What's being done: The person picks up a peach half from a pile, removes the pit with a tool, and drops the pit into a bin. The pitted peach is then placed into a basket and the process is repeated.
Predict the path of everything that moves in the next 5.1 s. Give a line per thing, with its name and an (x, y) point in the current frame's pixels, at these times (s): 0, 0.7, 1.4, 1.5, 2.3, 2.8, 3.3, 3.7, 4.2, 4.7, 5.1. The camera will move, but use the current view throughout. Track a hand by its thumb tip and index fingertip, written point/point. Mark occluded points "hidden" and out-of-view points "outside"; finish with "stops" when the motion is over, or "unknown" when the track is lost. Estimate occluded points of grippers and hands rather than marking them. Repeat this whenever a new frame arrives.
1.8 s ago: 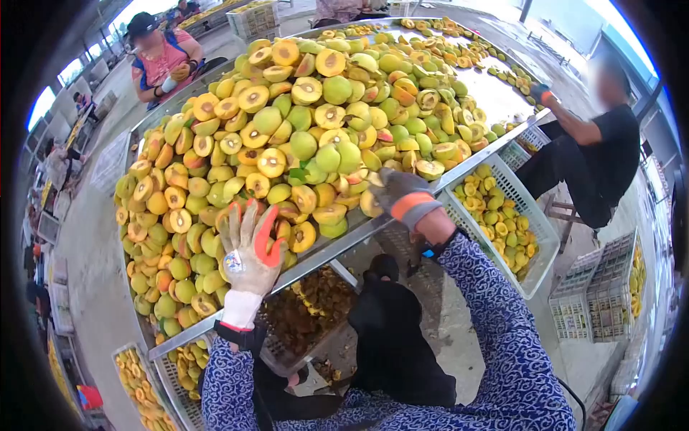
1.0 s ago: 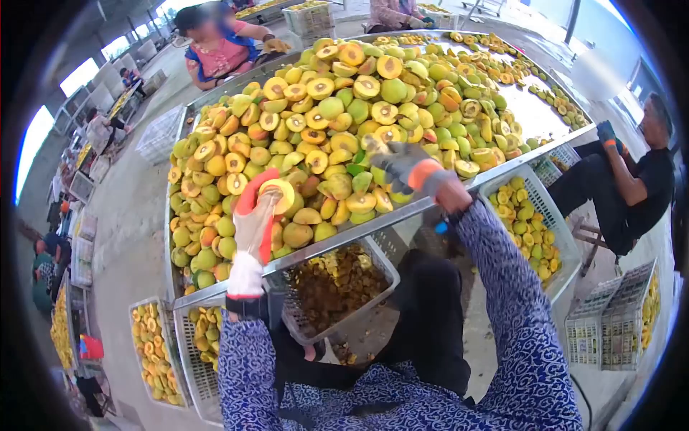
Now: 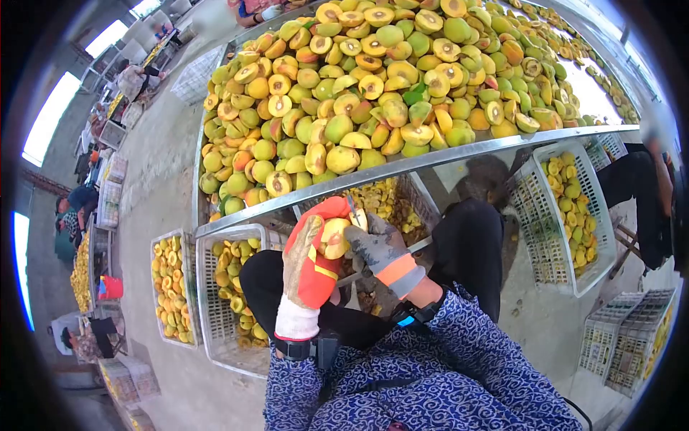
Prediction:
yellow peach half: (335, 237) (334, 234) (332, 239) (332, 239) (326, 240) (331, 230) (338, 225) (341, 209) (335, 236) (336, 226) (342, 228)
metal pitting tool: (357, 217) (342, 241) (340, 249) (339, 249) (336, 250) (341, 240) (341, 236) (346, 221) (354, 214) (341, 237) (343, 240)
left hand: (335, 226)/(338, 210) (306, 218)/(327, 207) (297, 222)/(327, 211) (294, 222)/(328, 211) (285, 227)/(319, 215) (298, 217)/(326, 205) (312, 209)/(337, 203) (314, 186)/(347, 179) (336, 226)/(338, 210) (315, 210)/(315, 196) (333, 210)/(330, 190)
right hand: (347, 229)/(344, 225) (339, 264)/(330, 239) (333, 287)/(330, 257) (329, 281)/(330, 247) (329, 276)/(327, 244) (330, 267)/(322, 235) (331, 268)/(326, 237) (338, 234)/(328, 229) (361, 218)/(345, 227) (332, 262)/(335, 240) (333, 276)/(331, 245)

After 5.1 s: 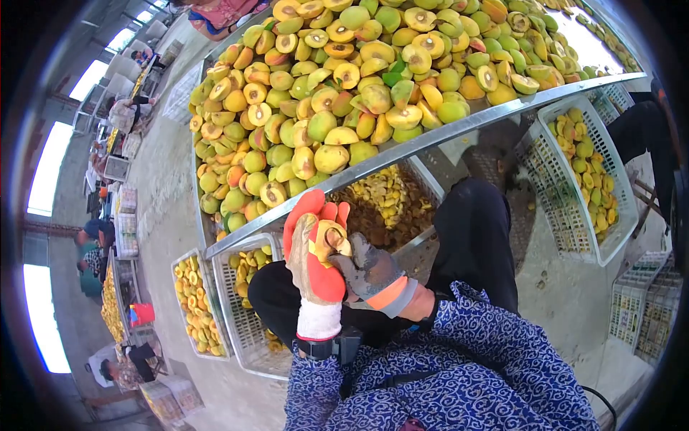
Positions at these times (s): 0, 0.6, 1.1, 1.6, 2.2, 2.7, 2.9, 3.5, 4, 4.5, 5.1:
yellow peach half: (329, 239) (334, 235) (336, 236) (328, 221) (337, 206) (333, 197) (332, 193) (328, 182) (336, 191) (345, 201) (318, 246)
metal pitting tool: (341, 245) (342, 247) (345, 248) (344, 235) (347, 222) (345, 217) (344, 215) (342, 209) (356, 207) hidden hidden
left hand: (316, 223)/(312, 201) (314, 218)/(318, 197) (326, 219)/(332, 204) (322, 215)/(332, 199) (306, 180)/(335, 181) (349, 182)/(353, 170) (341, 177)/(349, 168) (324, 160)/(341, 163) (348, 160)/(362, 161) (323, 179)/(355, 179) (272, 210)/(338, 216)
right hand: (337, 281)/(328, 252) (330, 265)/(326, 251) (335, 260)/(333, 256) (335, 253)/(328, 245) (338, 234)/(329, 225) (337, 233)/(333, 223) (339, 224)/(332, 215) (332, 227)/(327, 221) (347, 218)/(343, 210) (357, 251)/(347, 233) (349, 254)/(343, 275)

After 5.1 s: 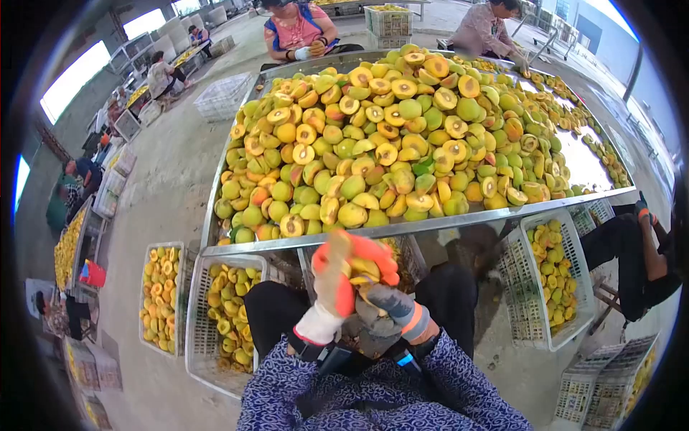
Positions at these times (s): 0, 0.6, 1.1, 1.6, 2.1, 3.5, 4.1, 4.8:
yellow peach half: (292, 226) (289, 223) (301, 231) (348, 261) (344, 267) (342, 275) (346, 273) (353, 273)
metal pitting tool: hidden (356, 256) (364, 258) (371, 256) (356, 271) (357, 281) (353, 279) (362, 282)
left hand: (342, 236)/(378, 256) (286, 223)/(286, 208) (300, 228)/(301, 214) (339, 247)/(353, 234) (330, 243)/(350, 239) (332, 254)/(339, 242) (345, 245)/(363, 245) (357, 257)/(366, 253)
right hand: (372, 286)/(359, 301) (356, 263)/(343, 276) (365, 268)/(356, 274) (370, 262)/(363, 268) (356, 282)/(350, 272) (352, 282)/(344, 278) (341, 299)/(340, 282) (347, 291)/(346, 283)

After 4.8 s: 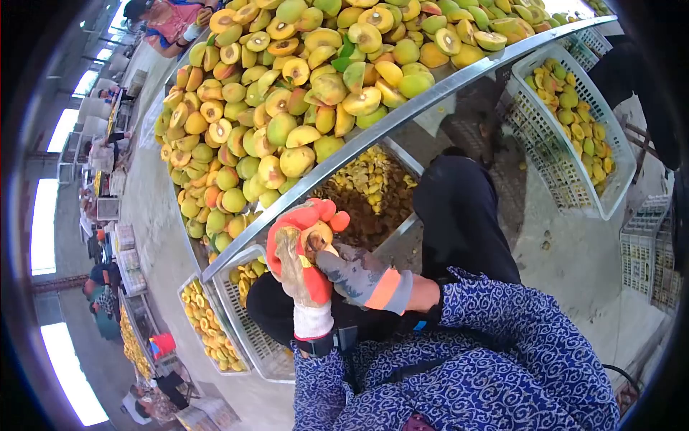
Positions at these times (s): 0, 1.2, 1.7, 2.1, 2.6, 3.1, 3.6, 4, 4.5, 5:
yellow peach half: (315, 238) (310, 239) (310, 236) (309, 232) (301, 230) (309, 221) (291, 235) (294, 236) (298, 235) (304, 227)
metal pitting tool: (326, 248) (325, 247) (322, 245) (320, 242) (313, 239) (320, 234) (312, 241) (316, 242) (319, 243) (323, 237)
left hand: (289, 233)/(307, 214) (277, 234)/(297, 207) (284, 229)/(297, 207) (283, 221)/(297, 201) (278, 201)/(310, 201) (285, 199)/(309, 192) (258, 205)/(305, 207) (248, 223)/(290, 205) (288, 199)/(323, 218) (295, 195)/(325, 212)
right hand: (310, 271)/(309, 257) (320, 265)/(315, 248) (321, 261)/(313, 249) (318, 257)/(310, 247) (305, 257)/(303, 239) (310, 248)/(306, 229) (307, 258)/(299, 235) (306, 254)/(292, 222) (311, 262)/(306, 246) (318, 258)/(310, 248)

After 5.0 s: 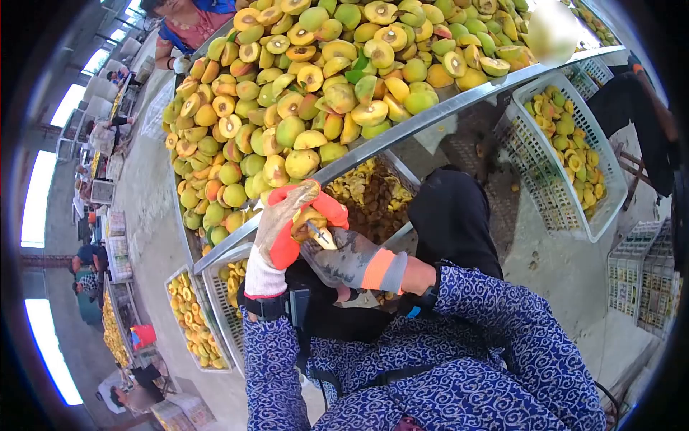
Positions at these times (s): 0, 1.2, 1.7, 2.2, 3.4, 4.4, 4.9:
yellow peach half: (308, 222) hidden hidden (309, 224) (312, 211) (309, 206) (312, 204)
left hand: (304, 191)/(328, 211) (300, 192)/(321, 190) (309, 186)/(314, 172) (278, 192)/(320, 202) (300, 182)/(323, 196) (282, 178)/(316, 185) (288, 171)/(319, 187)
right hand: (315, 255)/(309, 246) (341, 206)/(331, 195) (310, 230)/(303, 218) (316, 263)/(307, 255) (308, 251)/(301, 231) (310, 241)/(303, 215) (305, 243)/(299, 221)

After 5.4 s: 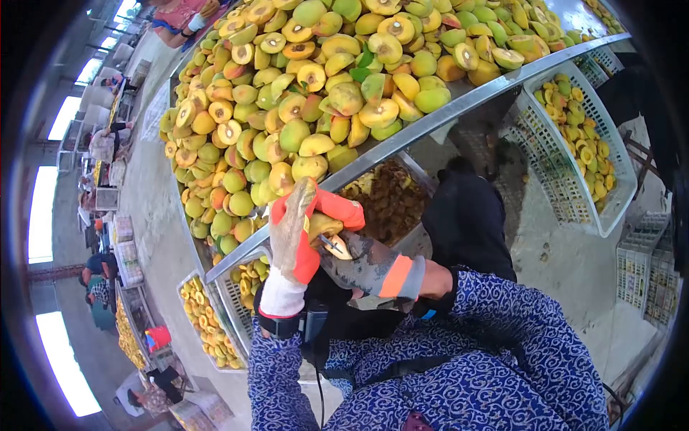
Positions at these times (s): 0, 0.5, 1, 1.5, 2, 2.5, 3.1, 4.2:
yellow peach half: (324, 226) (317, 223) (310, 255) (323, 244) (322, 254) (311, 267) (326, 248) (325, 251)
metal pitting tool: (336, 247) (336, 238) (333, 259) (344, 253) (340, 260) (333, 272) (344, 258) (342, 259)
left hand: (301, 185)/(343, 214) (266, 204)/(308, 204) (295, 220)/(330, 234) (301, 216)/(321, 214) (296, 232)/(322, 225) (290, 255)/(306, 241) (299, 228)/(322, 219) (302, 229)/(322, 225)
right hand: (328, 275)/(314, 239) (331, 262)/(320, 236) (334, 284)/(317, 270) (339, 276)/(331, 247) (347, 303)/(349, 293) (338, 302)/(321, 292) (345, 283)/(334, 273) (339, 279)/(335, 258)

